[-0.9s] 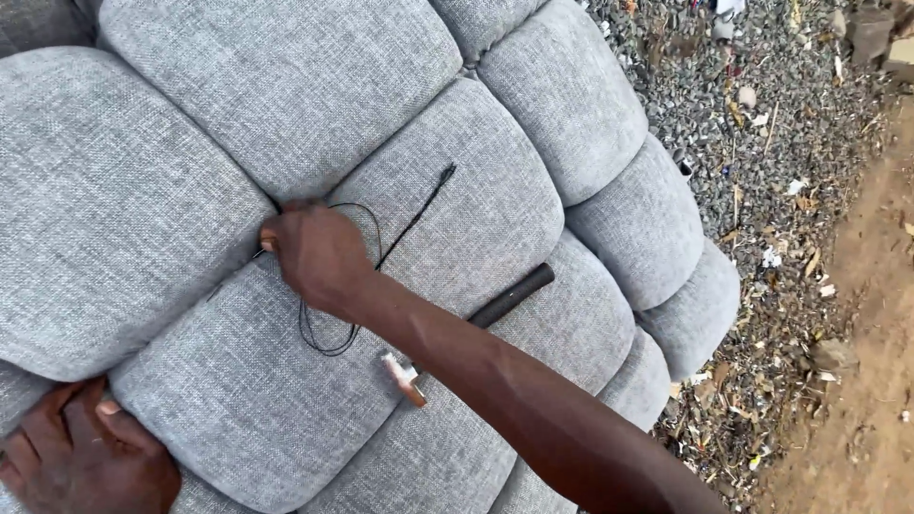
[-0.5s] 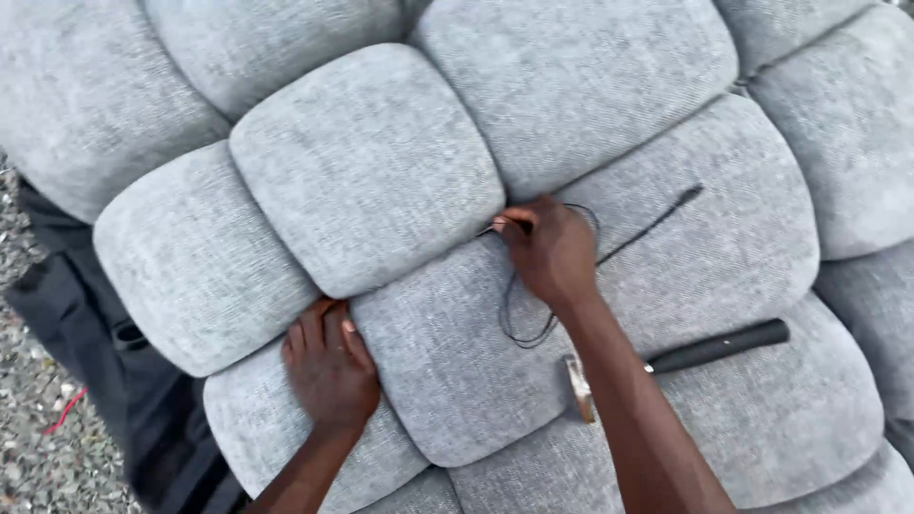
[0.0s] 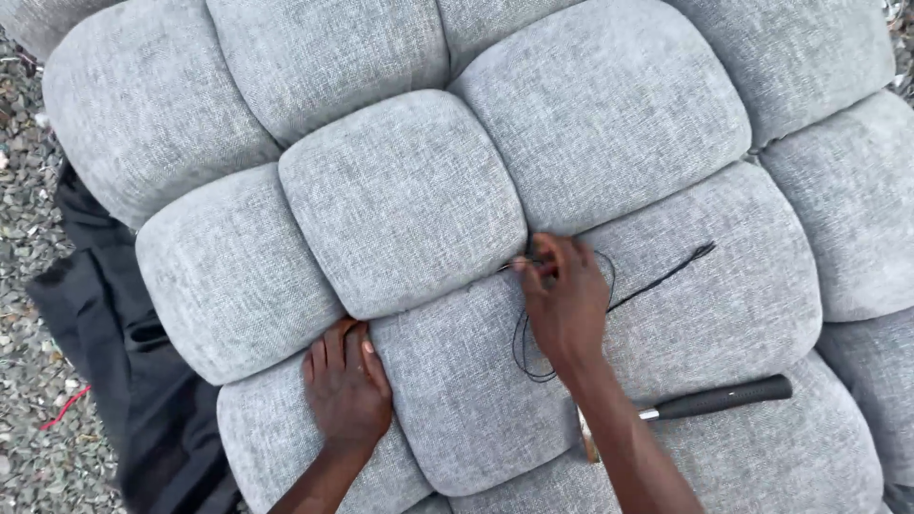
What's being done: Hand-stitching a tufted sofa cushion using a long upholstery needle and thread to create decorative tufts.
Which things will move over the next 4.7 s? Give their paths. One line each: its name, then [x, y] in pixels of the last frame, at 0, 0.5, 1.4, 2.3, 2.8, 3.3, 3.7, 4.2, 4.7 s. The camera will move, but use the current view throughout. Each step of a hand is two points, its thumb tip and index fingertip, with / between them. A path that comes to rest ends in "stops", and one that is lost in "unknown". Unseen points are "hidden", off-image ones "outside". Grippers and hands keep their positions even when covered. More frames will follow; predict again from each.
curved upholstery needle: [507, 267] [495, 269] [482, 280] outside outside outside outside outside outside
black thread: [571, 328] [560, 306] [595, 319] [447, 356] [407, 463] [414, 441] [400, 510] stops
left hand: [369, 344]/[363, 323] [455, 318]/[447, 290] [469, 269]/[450, 286] [373, 472]/[386, 488] outside outside/[358, 456] outside/[334, 484] outside outside
right hand: [525, 268]/[531, 244] [553, 320]/[566, 286] [497, 317]/[501, 287] outside outside outside outside/[533, 489] outside outside

